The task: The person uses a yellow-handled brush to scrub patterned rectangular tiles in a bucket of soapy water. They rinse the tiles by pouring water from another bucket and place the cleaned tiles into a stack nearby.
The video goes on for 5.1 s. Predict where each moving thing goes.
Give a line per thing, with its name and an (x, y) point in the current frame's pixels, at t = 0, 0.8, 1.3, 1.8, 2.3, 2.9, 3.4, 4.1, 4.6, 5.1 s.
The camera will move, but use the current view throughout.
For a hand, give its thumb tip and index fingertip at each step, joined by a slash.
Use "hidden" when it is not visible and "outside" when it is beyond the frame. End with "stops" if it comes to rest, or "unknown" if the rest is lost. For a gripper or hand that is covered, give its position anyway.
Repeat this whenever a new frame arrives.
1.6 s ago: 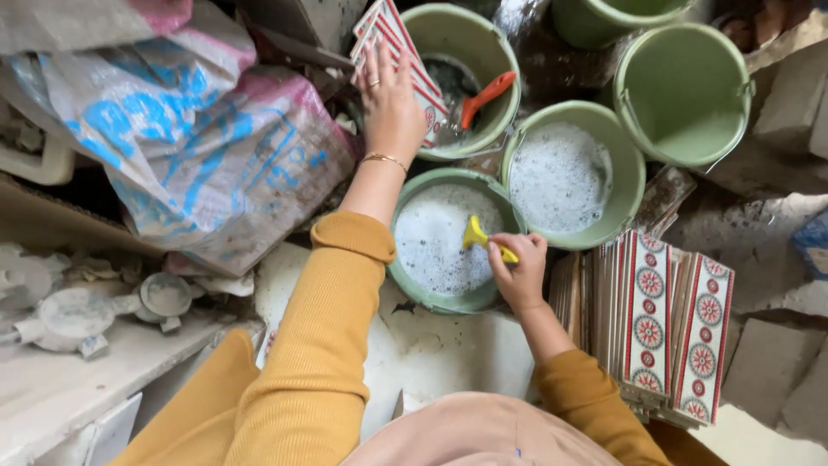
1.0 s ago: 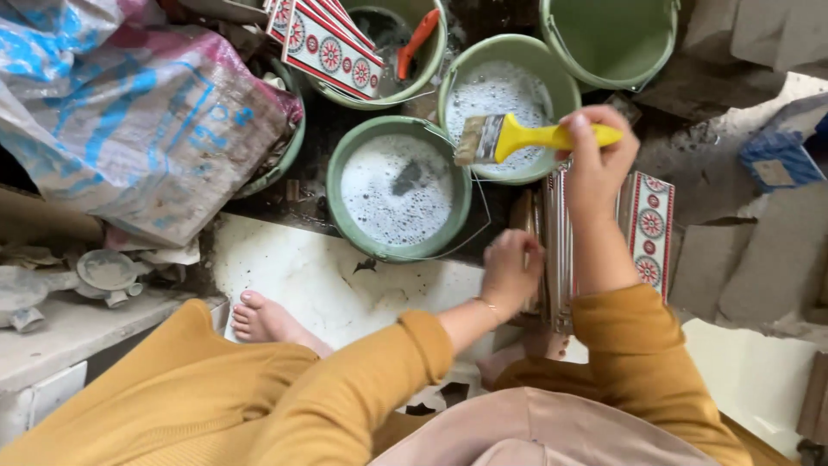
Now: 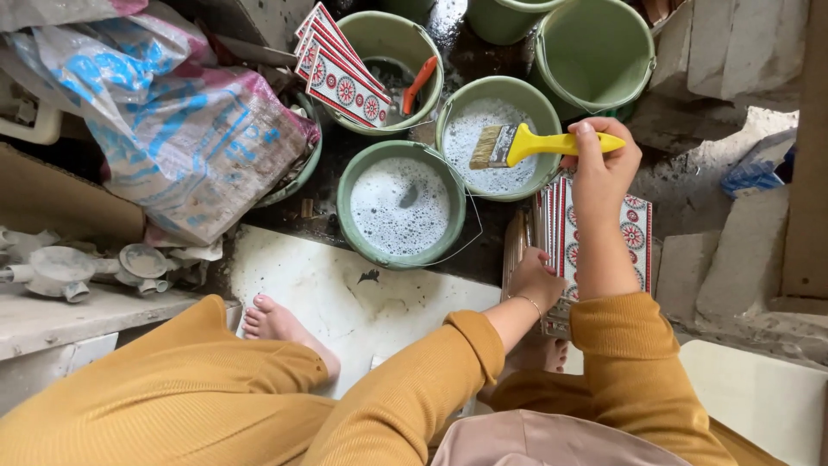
yellow-handled brush: (537, 144) (528, 139) (418, 211) (413, 215) (410, 197) (399, 192) (417, 211) (402, 179) (413, 192) (428, 200)
red-patterned rectangular tile: (567, 246) (427, 208) (389, 189) (388, 177) (369, 185) (378, 186) (381, 186) (376, 205) (376, 192) (373, 189)
left hand: (561, 286)/(548, 262) (391, 189)/(397, 184) (390, 184)/(387, 179) (378, 156)/(390, 167) (356, 162)/(371, 170) (366, 162)/(379, 169) (378, 171)/(378, 167) (353, 170)/(370, 178) (351, 172)/(363, 181) (362, 186)/(361, 179)
right hand: (584, 121)/(573, 126) (577, 123)/(567, 126) (413, 222)/(417, 215) (426, 206)/(424, 204) (431, 190)/(426, 190) (423, 181)/(416, 184) (416, 207)/(420, 206) (436, 170)/(426, 171) (441, 185)/(433, 185) (435, 201)/(435, 202)

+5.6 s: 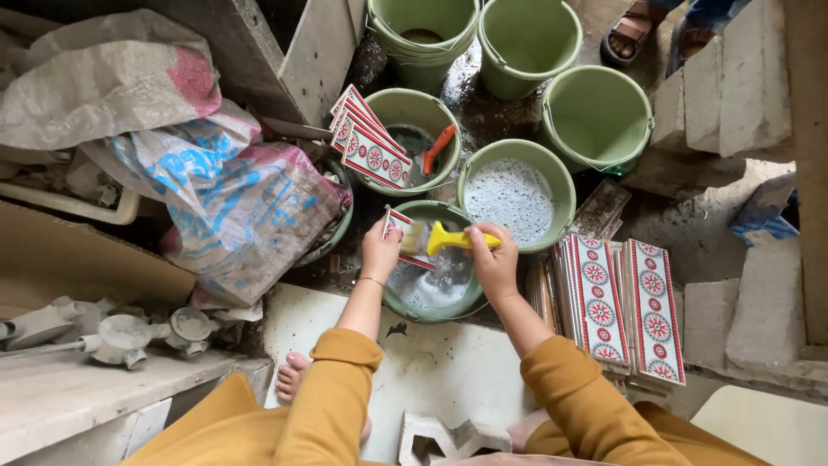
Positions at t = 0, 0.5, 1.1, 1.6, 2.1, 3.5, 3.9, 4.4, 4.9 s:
yellow-handled brush: (446, 238) (451, 241) (463, 250) (454, 268) (446, 242) (449, 234) (450, 245) (447, 256) (452, 256)
red-patterned rectangular tile: (410, 239) (407, 236) (399, 233) (422, 257) (411, 264) (418, 251) (411, 253) (417, 249) (405, 236)
left hand: (398, 228)/(393, 218) (384, 222)/(379, 216) (371, 217)/(373, 217) (405, 253)/(423, 250) (387, 233)/(388, 227) (405, 222)/(412, 206) (401, 259)/(400, 219) (410, 232)/(399, 215) (409, 253)/(404, 252)
right hand: (474, 229)/(467, 230) (477, 235)/(471, 234) (474, 246)/(471, 246) (450, 262)/(455, 263) (473, 225)/(463, 228) (478, 222)/(470, 221) (473, 236)/(465, 236) (462, 251)/(459, 251) (467, 249)/(467, 248)

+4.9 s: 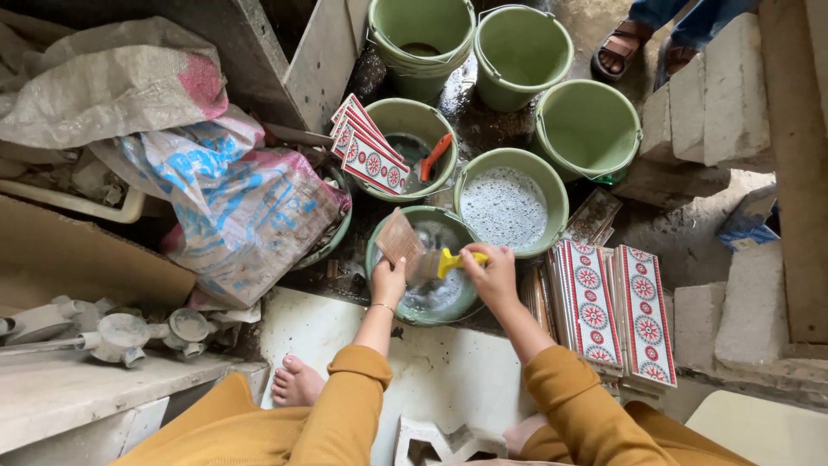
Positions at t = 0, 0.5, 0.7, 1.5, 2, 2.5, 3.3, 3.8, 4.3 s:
yellow-handled brush: (448, 261) (483, 218) (470, 220) (443, 240) (460, 203) (452, 272) (461, 220) (440, 222) (468, 264)
red-patterned rectangular tile: (401, 243) (422, 239) (424, 243) (417, 247) (430, 230) (404, 250) (413, 237) (414, 228) (400, 230)
left hand: (405, 259)/(400, 259) (415, 250)/(414, 240) (418, 255)/(418, 242) (417, 241)/(414, 245) (428, 243)/(425, 236) (403, 254)/(402, 246) (400, 241)/(400, 234) (379, 211)/(386, 209) (372, 207)/(378, 213)
right hand: (462, 255)/(462, 253) (513, 211)/(506, 211) (513, 211)/(500, 215) (456, 254)/(454, 254) (481, 213)/(478, 213) (450, 267)/(456, 268) (501, 214)/(491, 215) (482, 217)/(471, 219) (475, 260)/(476, 258)

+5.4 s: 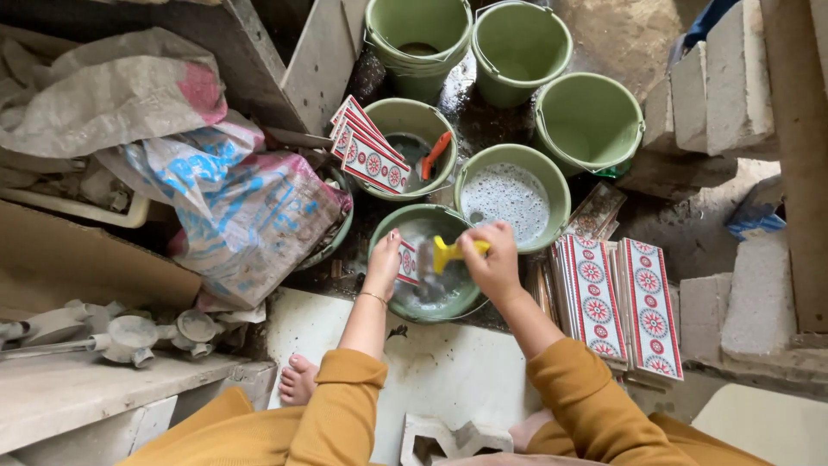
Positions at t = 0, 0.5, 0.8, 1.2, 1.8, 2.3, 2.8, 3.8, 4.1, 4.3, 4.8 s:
yellow-handled brush: (448, 252) (443, 243) (465, 235) (471, 245) (457, 224) (461, 217) (456, 239) (458, 247) (460, 243) (452, 242) (463, 261)
red-patterned rectangular tile: (406, 260) (414, 252) (413, 244) (406, 246) (418, 256) (418, 254) (389, 224) (398, 228) stops
left hand: (397, 233)/(398, 230) (395, 230)/(395, 219) (391, 225)/(394, 210) (382, 226)/(385, 214) (411, 252)/(410, 229) (401, 237)/(404, 230) (370, 202)/(369, 195) (371, 205)/(370, 198) (373, 210)/(373, 204) (383, 211)/(381, 204) (376, 211)/(377, 209)
right hand: (460, 239)/(458, 243) (478, 227)/(466, 232) (501, 222)/(489, 227) (489, 235)/(485, 239) (495, 215)/(483, 218) (505, 209)/(491, 211) (471, 235)/(472, 237) (475, 241)/(475, 238) (476, 240)/(477, 236) (471, 237)/(470, 235) (468, 263)/(470, 260)

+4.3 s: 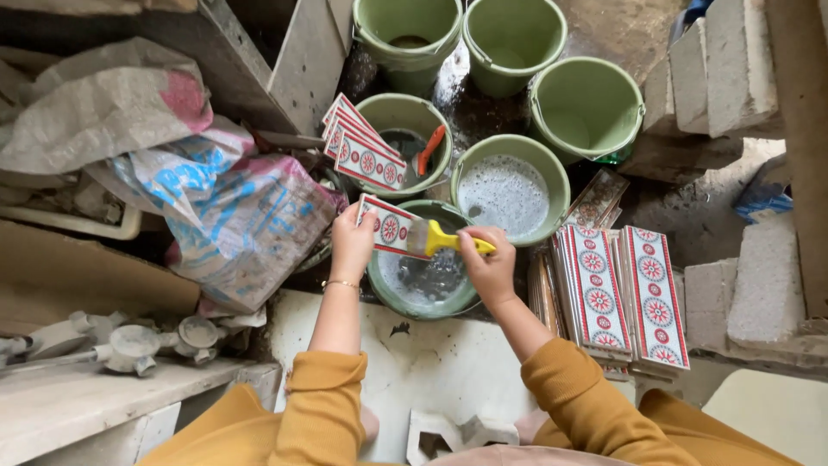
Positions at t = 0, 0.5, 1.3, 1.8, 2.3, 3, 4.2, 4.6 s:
yellow-handled brush: (444, 239) (458, 257) (440, 232) (449, 242) (466, 267) (449, 249) (438, 252) (434, 264)
red-patterned rectangular tile: (395, 229) (393, 231) (407, 242) (404, 239) (406, 241) (402, 254) (371, 150) (371, 163)
left hand: (375, 211)/(373, 203) (367, 212)/(368, 209) (366, 216)/(381, 219) (356, 215)/(373, 223) (375, 219)/(374, 218) (392, 266)/(397, 250) (357, 149)/(352, 135) (355, 153)/(348, 127)
right hand: (462, 234)/(461, 232) (463, 259)/(465, 256) (464, 224)/(460, 223) (465, 232)/(463, 231) (468, 259)/(472, 258) (462, 240)/(458, 239) (441, 254)/(443, 250) (429, 225)/(429, 218)

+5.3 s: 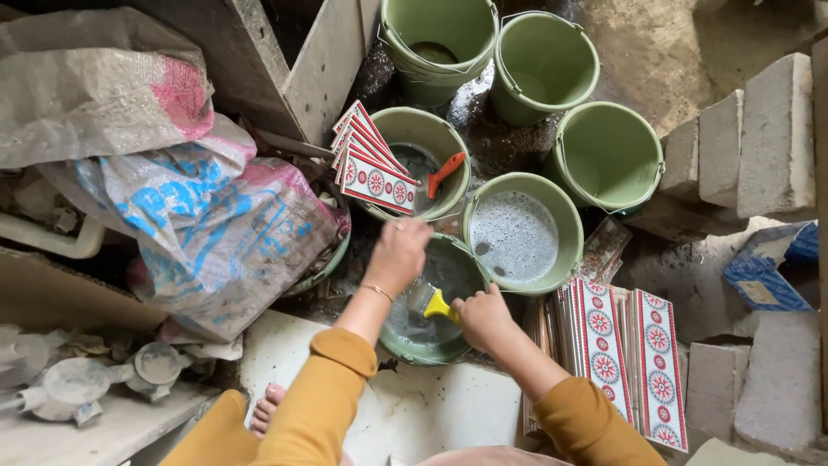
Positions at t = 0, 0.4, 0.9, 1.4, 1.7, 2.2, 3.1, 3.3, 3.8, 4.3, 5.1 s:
yellow-handled brush: (437, 306) (478, 290) (479, 333) (420, 315) stops
red-patterned rectangular tile: (602, 349) (602, 349) (602, 349) (602, 349) (609, 354) (604, 325) (585, 328) (586, 331) (602, 338) (522, 253) hidden
bunch of red-patterned tiles: (660, 369) (660, 369) (660, 369) (660, 369) (685, 361) (671, 370) (657, 358) (675, 360) (636, 305) (524, 299) (452, 246)
left hand: (416, 250)/(430, 234) (421, 332)/(421, 330) (487, 316)/(487, 295) (628, 357)/(621, 329) (662, 366)/(639, 331) (617, 360)/(609, 345) (602, 361)/(591, 348) (604, 361)/(588, 341) (615, 330)/(608, 344) (512, 337)/(511, 301) (422, 284)/(415, 255)
right hand: (464, 324)/(460, 309) (491, 302)/(487, 292) (621, 294)/(635, 276) (630, 319)/(667, 290) (656, 311)/(686, 284) (652, 305)/(688, 284) (645, 310)/(682, 281) (672, 307)/(685, 283) (687, 270)/(692, 255) (569, 255)/(579, 244) (437, 272)/(444, 244)

